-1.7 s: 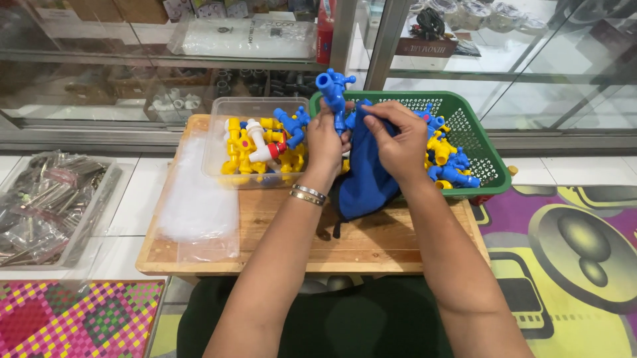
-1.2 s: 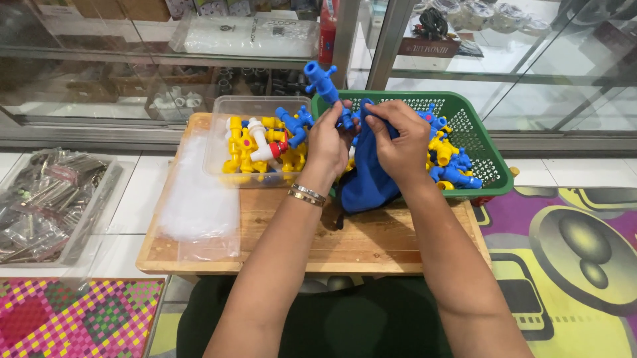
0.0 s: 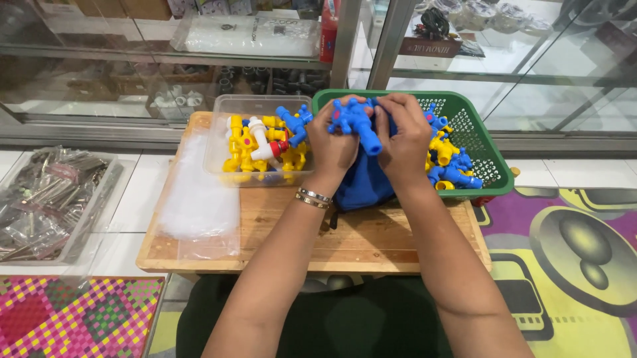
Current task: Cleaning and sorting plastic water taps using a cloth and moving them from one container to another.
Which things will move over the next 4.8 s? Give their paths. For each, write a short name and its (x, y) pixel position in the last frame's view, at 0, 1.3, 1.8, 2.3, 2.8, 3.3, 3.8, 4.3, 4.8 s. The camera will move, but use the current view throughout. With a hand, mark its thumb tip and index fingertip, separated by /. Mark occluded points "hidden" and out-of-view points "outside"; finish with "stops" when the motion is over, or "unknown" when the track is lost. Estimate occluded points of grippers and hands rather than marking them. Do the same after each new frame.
blue plastic tap: (355, 120) (359, 121) (359, 120) (339, 110) (334, 108) (333, 107) (331, 108) (334, 110) (342, 115)
blue cloth: (363, 179) (364, 179) (367, 179) (365, 172) (380, 165) (374, 168) (377, 172) stops
left hand: (373, 109)/(365, 100) (370, 113)/(370, 106) (378, 114)/(369, 107) (367, 100)/(354, 107) (361, 99)/(355, 101) (357, 100)/(353, 101) (354, 100)/(353, 104) (361, 104)/(356, 102) (358, 101)/(355, 92)
right hand: (378, 106)/(376, 101) (381, 103)/(376, 102) (384, 103)/(379, 103) (386, 104)/(381, 96) (411, 94)/(406, 71) (388, 99)/(383, 81) (389, 102)/(383, 86) (388, 101)/(384, 86) (384, 105)/(376, 88)

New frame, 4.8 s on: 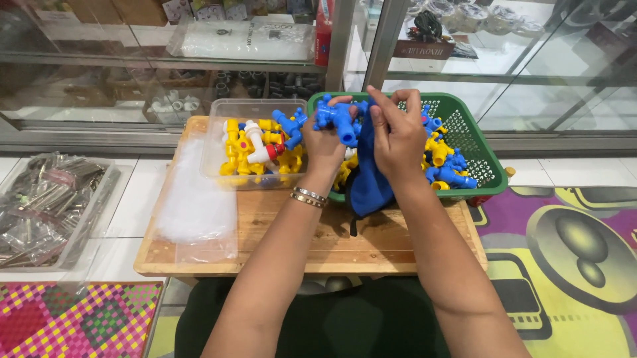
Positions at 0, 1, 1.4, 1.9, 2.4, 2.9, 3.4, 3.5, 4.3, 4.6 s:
blue plastic tap: (336, 117) (346, 127) (343, 122) (333, 116) (322, 102) (324, 98) (324, 97) (321, 95) (368, 107) (355, 96)
blue cloth: (368, 177) (371, 178) (376, 167) (370, 166) (361, 177) (353, 181) (354, 179) (357, 177) (372, 162) (364, 176)
left hand: (352, 103)/(348, 95) (361, 111)/(366, 89) (350, 105)/(362, 91) (361, 109)/(355, 82) (351, 102)/(358, 98) (350, 108)/(353, 97) (351, 109)/(353, 95) (346, 105)/(350, 92) (370, 130)/(376, 120) (357, 119)/(358, 97)
right hand: (377, 108)/(369, 91) (380, 103)/(368, 88) (397, 97)/(385, 84) (394, 95)/(380, 88) (377, 111)/(367, 129) (365, 115)/(365, 137) (370, 114)/(376, 139) (369, 115)/(376, 141) (399, 101)/(395, 90) (365, 111)/(368, 99)

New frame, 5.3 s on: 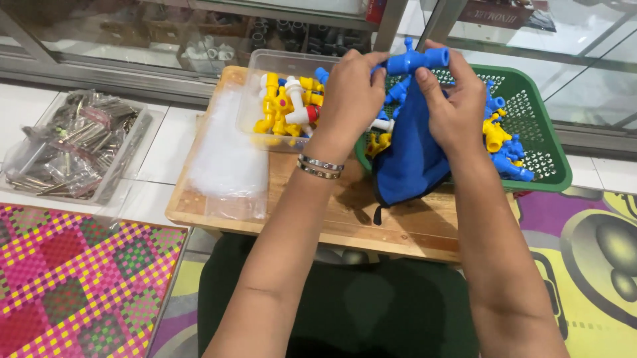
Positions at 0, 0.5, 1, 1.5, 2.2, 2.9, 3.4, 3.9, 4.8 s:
blue plastic tap: (412, 61) (299, 39) (298, 64) (287, 72) stops
blue cloth: (411, 149) (349, 114) (332, 121) (363, 119) (448, 151) (441, 159) (450, 156) (446, 154) (440, 138)
yellow plastic tap: hidden hidden hidden hidden (424, 104) (424, 116) (426, 110) (423, 95) (407, 80)
left hand: (382, 68)/(388, 52) (281, 40)/(276, 32) (284, 65)/(269, 69) (324, 44)/(320, 42) (412, 122)/(410, 107) (411, 132)/(407, 121) (420, 111)/(423, 105) (421, 116)/(413, 96) (394, 65)/(408, 70)
right hand: (419, 68)/(425, 44) (318, 36)/(323, 32) (309, 67)/(315, 45) (347, 62)/(354, 67) (427, 115)/(436, 85) (426, 134)/(421, 82) (427, 122)/(426, 98) (429, 122)/(439, 98) (460, 70)/(458, 51)

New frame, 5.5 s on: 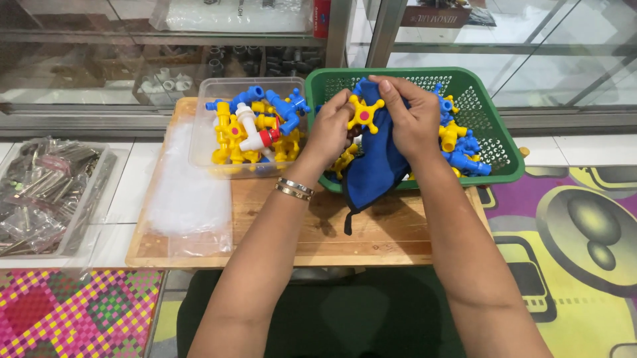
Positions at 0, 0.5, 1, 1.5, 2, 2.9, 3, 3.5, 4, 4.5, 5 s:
yellow plastic tap: (363, 113) (355, 104) (353, 106) (350, 103) (348, 104) (349, 103) (350, 103) (343, 103) (343, 103) (342, 96) (340, 91)
left hand: (351, 102)/(362, 106) (340, 97)/(355, 95) (339, 97)/(353, 91) (337, 98)/(351, 97) (342, 99)/(353, 101) (341, 102)/(354, 103) (340, 102)/(355, 104) (335, 102)/(352, 105) (335, 100)/(350, 103) (325, 78)/(349, 81) (328, 73)/(343, 76)
right hand: (384, 81)/(370, 76) (373, 91)/(364, 82) (372, 88)/(363, 79) (370, 88)/(361, 79) (376, 83)/(370, 71) (383, 81)/(377, 67) (383, 82)/(376, 68) (363, 94)/(360, 80) (357, 96)/(354, 83) (349, 107)/(345, 94) (347, 108)/(346, 96)

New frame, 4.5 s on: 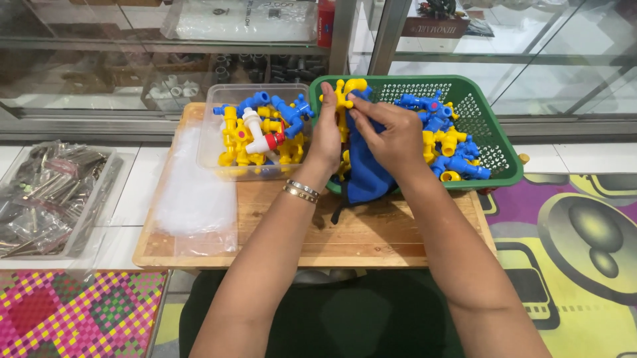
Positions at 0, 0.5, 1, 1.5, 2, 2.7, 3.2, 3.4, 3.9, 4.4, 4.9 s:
left hand: (327, 85)/(350, 89) (330, 81)/(345, 83) (322, 85)/(332, 84) (322, 80)/(338, 92) (314, 86)/(327, 86) (316, 88)/(341, 101) (314, 89)/(343, 101) (316, 91)/(343, 103) (319, 89)/(342, 101) (314, 89)/(341, 97) (328, 89)/(344, 102)
right hand: (350, 113)/(347, 101) (349, 114)/(347, 102) (347, 115)/(342, 103) (344, 114)/(341, 97) (347, 115)/(341, 100) (356, 100)/(351, 89) (356, 102)/(352, 94) (353, 105)/(350, 96) (352, 107)/(349, 100) (349, 110)/(344, 102) (351, 113)/(347, 105)

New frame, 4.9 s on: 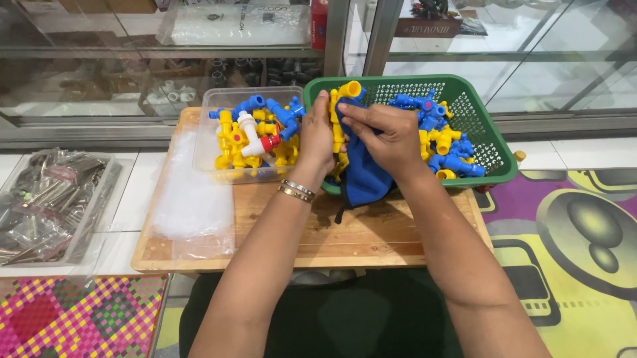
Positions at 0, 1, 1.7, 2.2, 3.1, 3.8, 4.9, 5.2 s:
blue cloth: (364, 166) (360, 168) (364, 167) (369, 168) (378, 173) stops
yellow plastic tap: (337, 112) (327, 110) (349, 124) (360, 129) (354, 133) (339, 127) (347, 141) (339, 130)
left hand: (323, 93)/(340, 105) (302, 84)/(348, 92) (340, 90)/(361, 121) (355, 97)/(363, 129) (351, 99)/(360, 117) (342, 93)/(341, 115) (353, 103)/(352, 123) (347, 98)/(346, 117)
right hand: (345, 116)/(341, 108) (340, 121)/(342, 113) (373, 98)/(364, 98) (383, 94)/(371, 93) (365, 107)/(362, 106) (359, 138)/(361, 129) (358, 134)/(359, 125) (355, 140)/(356, 129)

